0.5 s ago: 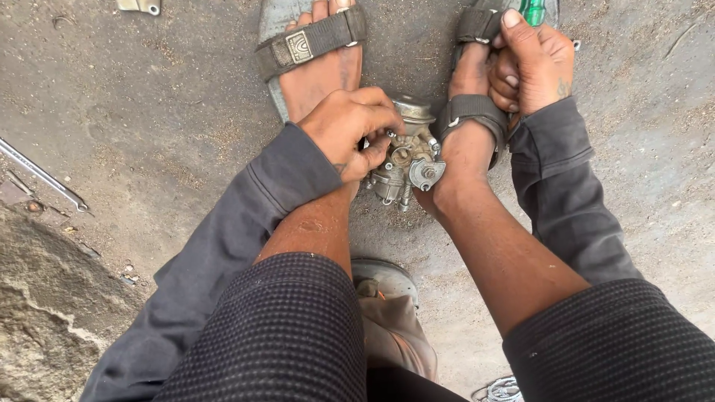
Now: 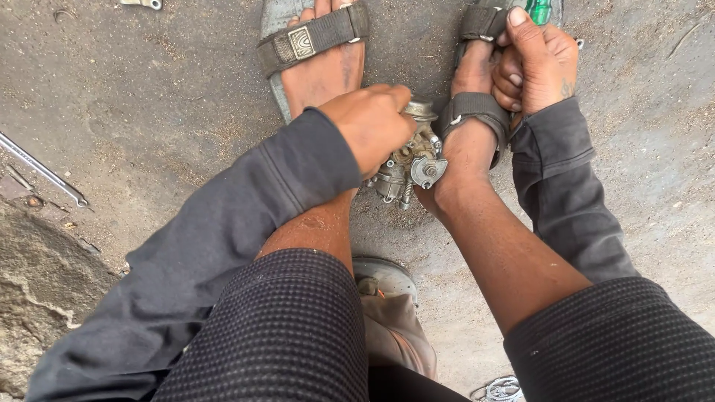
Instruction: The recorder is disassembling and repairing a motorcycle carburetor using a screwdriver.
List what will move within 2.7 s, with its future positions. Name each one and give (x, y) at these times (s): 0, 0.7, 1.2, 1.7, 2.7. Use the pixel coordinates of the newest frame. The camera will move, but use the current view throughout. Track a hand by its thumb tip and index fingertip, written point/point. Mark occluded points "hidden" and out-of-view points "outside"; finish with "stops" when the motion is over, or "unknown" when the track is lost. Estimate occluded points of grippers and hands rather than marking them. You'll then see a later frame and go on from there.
left hand: (378, 140)/(399, 129) (384, 146)/(408, 136) (406, 155)/(408, 113) (426, 139)/(423, 137) (393, 146)/(401, 141)

